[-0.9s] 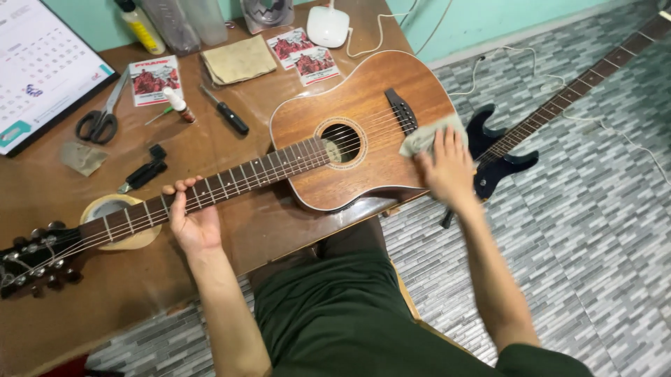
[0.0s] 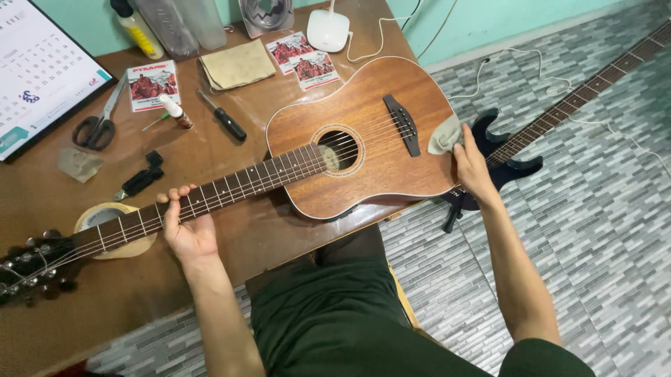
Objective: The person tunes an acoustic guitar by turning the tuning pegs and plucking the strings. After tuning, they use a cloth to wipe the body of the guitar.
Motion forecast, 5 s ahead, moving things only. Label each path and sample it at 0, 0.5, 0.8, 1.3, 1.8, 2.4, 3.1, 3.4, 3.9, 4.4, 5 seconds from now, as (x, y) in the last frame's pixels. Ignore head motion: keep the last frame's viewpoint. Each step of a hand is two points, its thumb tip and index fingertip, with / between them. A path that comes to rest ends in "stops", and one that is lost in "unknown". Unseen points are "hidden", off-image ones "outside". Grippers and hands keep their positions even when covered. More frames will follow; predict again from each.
grey-green wiping cloth: (445, 136) (352, 86) (278, 122) (337, 88) (460, 124) (297, 200) (185, 186) (151, 275) (221, 235) (209, 208) (196, 178)
left hand: (176, 201)/(164, 199) (177, 203)/(165, 203) (178, 201)/(166, 202) (177, 203)/(166, 204) (179, 199)/(167, 202) (184, 205)/(177, 202) (111, 250)/(147, 218) (152, 250)/(173, 235) (169, 258)/(163, 255) (211, 224)/(227, 225) (48, 276)/(49, 267)
right hand: (457, 143)/(462, 121) (359, 83)/(349, 78) (287, 128)/(275, 116) (344, 90)/(337, 89) (467, 142)/(462, 136) (297, 232)/(282, 224) (188, 227)/(174, 208) (148, 281)/(126, 280) (235, 253)/(228, 244) (274, 194)/(257, 165) (267, 197)/(254, 169)

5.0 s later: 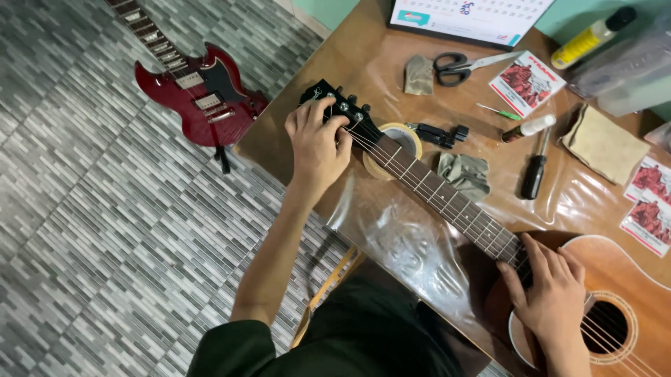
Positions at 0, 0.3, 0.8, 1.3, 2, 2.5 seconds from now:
left hand: (340, 130)/(346, 125) (337, 147)/(359, 128) (340, 108)/(338, 109) (354, 180)/(358, 176) (423, 199)/(432, 198) (401, 197)/(417, 197)
right hand: (502, 264)/(525, 236) (501, 264)/(524, 236) (506, 265)/(527, 237) (570, 273)/(575, 263) (595, 328)/(602, 301) (607, 327)/(615, 311)

